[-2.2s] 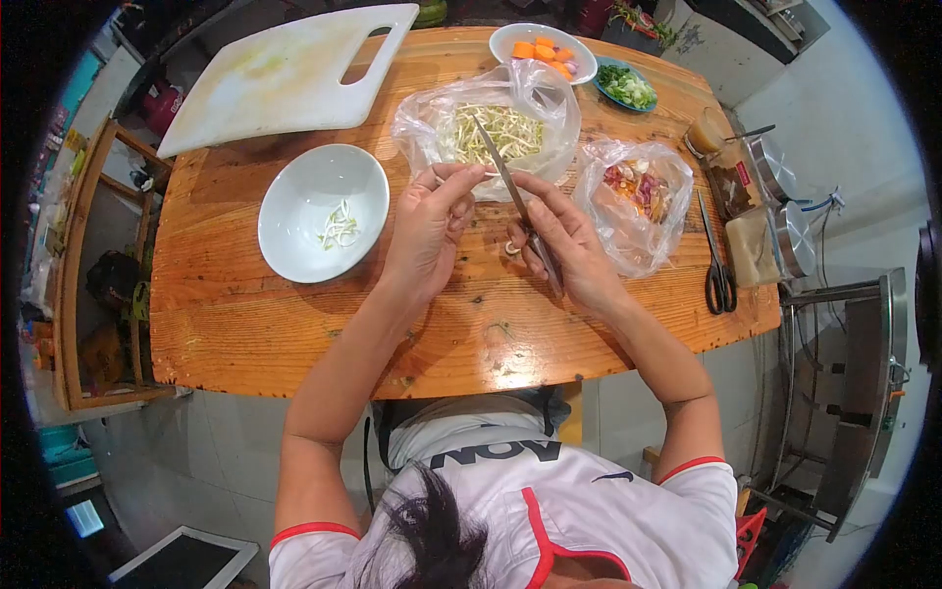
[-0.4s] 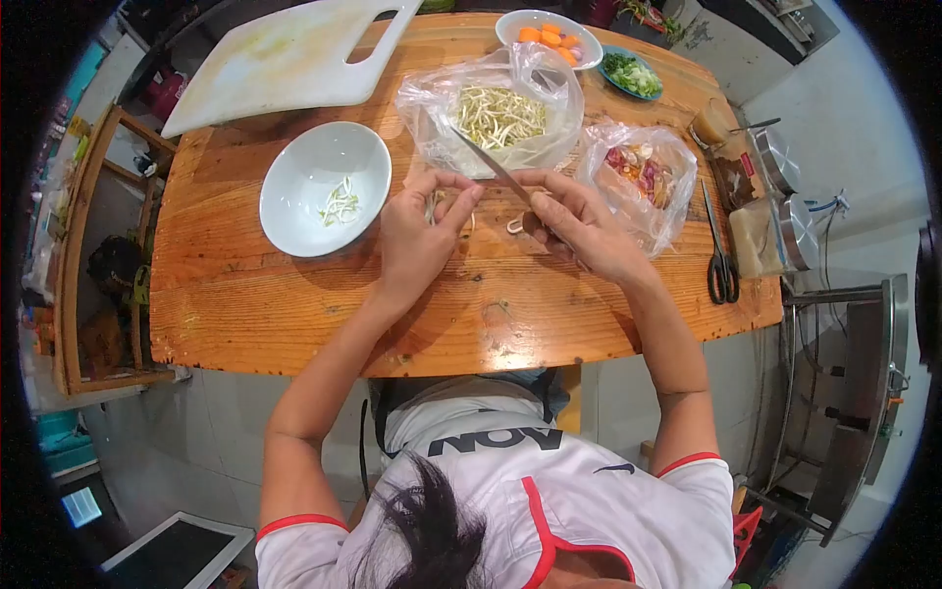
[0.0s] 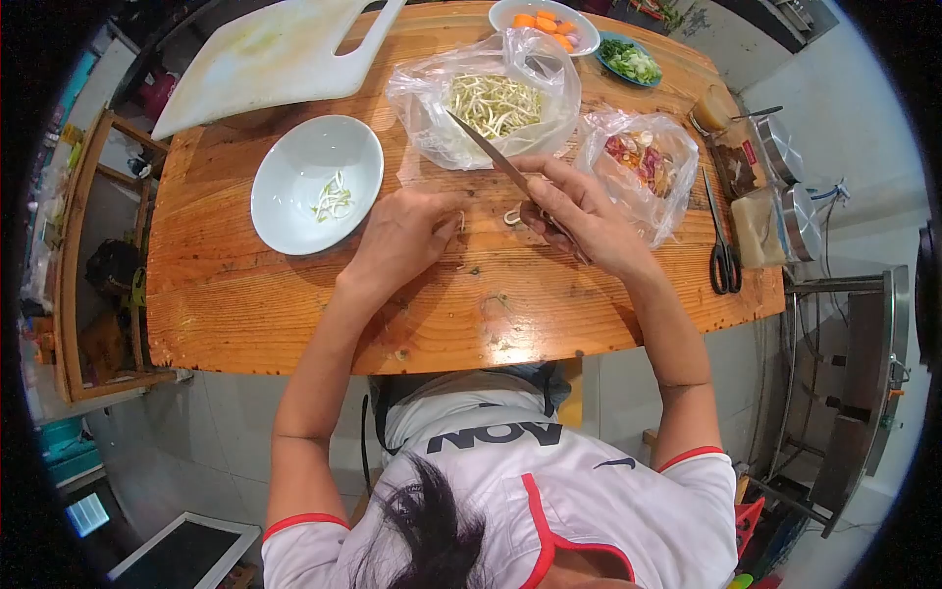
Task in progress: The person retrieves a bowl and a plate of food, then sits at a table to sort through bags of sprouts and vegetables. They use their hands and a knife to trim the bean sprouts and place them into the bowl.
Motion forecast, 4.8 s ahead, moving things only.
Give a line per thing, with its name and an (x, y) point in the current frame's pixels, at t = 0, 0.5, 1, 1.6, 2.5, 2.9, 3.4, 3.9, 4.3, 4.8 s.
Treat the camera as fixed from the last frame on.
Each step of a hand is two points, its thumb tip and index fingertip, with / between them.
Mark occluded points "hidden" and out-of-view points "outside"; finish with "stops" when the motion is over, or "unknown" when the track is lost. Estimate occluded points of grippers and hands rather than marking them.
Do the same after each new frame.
kitchen knife: (514, 175) (479, 207) (472, 210) (533, 197) (509, 204) (542, 194) (487, 193) (482, 207) (506, 191) (510, 186)
handful of bean sprouts: (458, 222) (426, 208) (427, 211) (420, 215) (429, 222) (424, 216) (416, 208) (426, 219) (422, 214) hidden
single bean sprout: (511, 216) hidden hidden (509, 216) (488, 216) (476, 210) (468, 191) (469, 204) (410, 183) hidden
left hand: (451, 218)/(463, 201) (460, 201)/(463, 203) (460, 218)/(467, 209) (413, 177)/(421, 205) (471, 216)/(479, 226) (464, 208)/(470, 215) (454, 198)/(458, 195) (465, 212)/(468, 208) (413, 187)/(426, 200) (388, 107)/(363, 160)
right hand: (531, 182)/(503, 171) (501, 221)/(480, 184) (498, 225)/(480, 199) (522, 220)/(526, 204) (505, 230)/(506, 212) (518, 208)/(508, 171) (506, 198)/(478, 184) (498, 211)/(474, 198) (504, 223)/(494, 216) (515, 217)/(514, 194)

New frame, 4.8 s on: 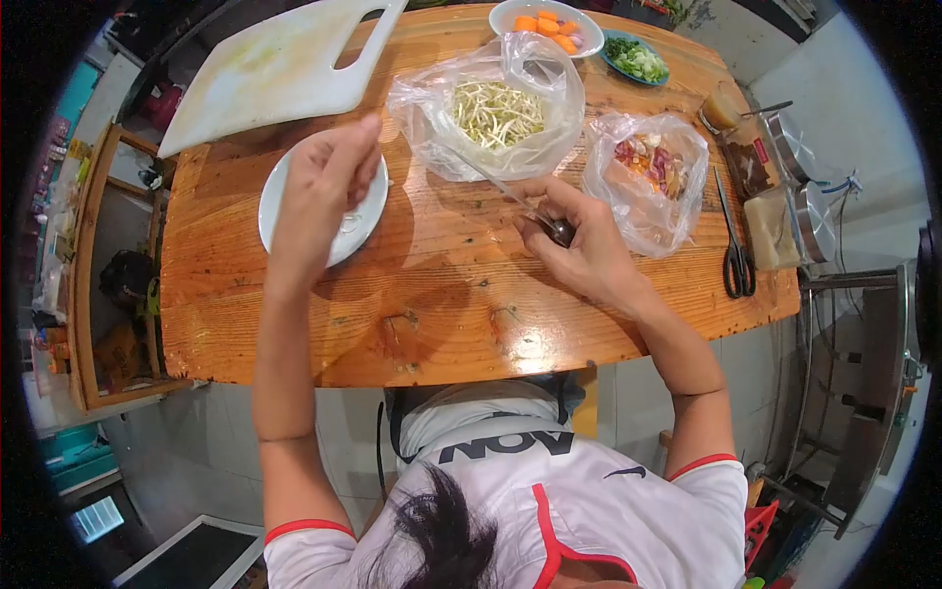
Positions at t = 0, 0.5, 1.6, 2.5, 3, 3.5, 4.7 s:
kitchen knife: (515, 197) (519, 193) (557, 194) (451, 76) (534, 29) (454, 269) (483, 213)
handful of bean sprouts: hidden hidden hidden (426, 226) (426, 243) (412, 241) (422, 240)
single bean sprout: hidden hidden hidden hidden hidden (461, 219) (480, 224)
left hand: (384, 125)/(362, 181) (400, 167)/(379, 155) (417, 163)/(387, 148) (426, 203)/(431, 203) (441, 199)/(451, 211) (433, 197)/(452, 204) (431, 208)/(442, 229)
right hand: (520, 230)/(519, 205) (523, 226)/(523, 203) (538, 205)/(537, 186) (474, 101)/(489, 89) (499, 86)/(506, 83) (487, 247)/(461, 219) (496, 244)/(507, 233)

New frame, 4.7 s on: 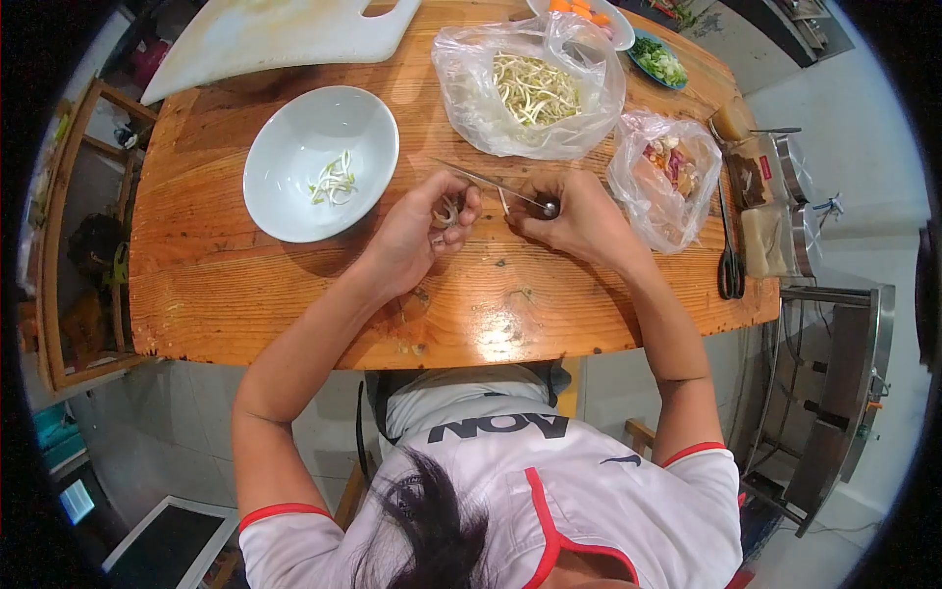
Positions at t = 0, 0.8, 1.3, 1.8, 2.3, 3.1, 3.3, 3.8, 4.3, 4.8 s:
kitchen knife: (508, 190) (531, 154) (544, 182) (539, 183) (485, 179) (484, 182) (493, 168) (531, 173) (519, 69) (554, 43)
single bean sprout: (503, 202) (520, 209) (512, 200) (504, 225) (479, 201) (494, 225) hidden hidden hidden hidden
left hand: (459, 179)/(470, 202) (506, 217)/(499, 202) (497, 209)/(495, 200) (503, 198)/(504, 200) (451, 164)/(474, 181) (481, 192)/(489, 196) (470, 179)/(483, 193) (448, 158)/(461, 186) (465, 176)/(470, 196) (469, 179)/(473, 196)
right hand: (520, 224)/(530, 213) (546, 190)/(532, 168) (540, 204)/(525, 187) (523, 198)/(517, 186) (515, 194)/(495, 166) (516, 197)/(499, 182) (520, 190)/(511, 181) (542, 196)/(539, 184) (553, 98)/(562, 85) (558, 80)/(563, 68)

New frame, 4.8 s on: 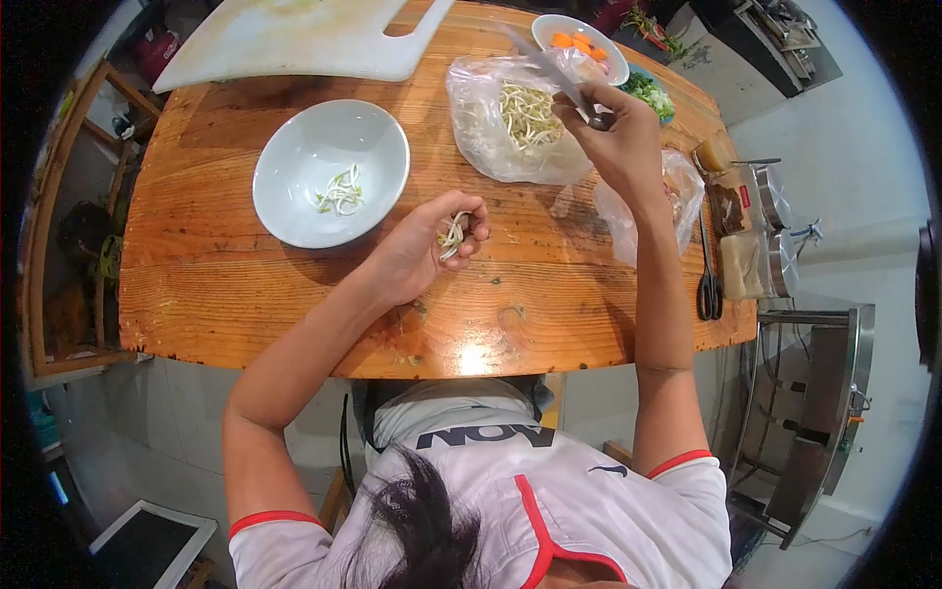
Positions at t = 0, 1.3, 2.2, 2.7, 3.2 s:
kitchen knife: (559, 78) (524, 172) (479, 203) (483, 205) (534, 190)
single bean sprout: hidden (512, 232) (496, 231) (497, 247) hidden
left hand: (474, 200)/(477, 215) (494, 205)/(506, 213) (465, 193)/(478, 203) (483, 212)/(492, 226) (458, 189)/(467, 209)
right hand: (560, 113)/(565, 102) (511, 208)/(497, 188) (504, 218)/(491, 197) (508, 216)/(500, 211) (529, 220)/(528, 211)

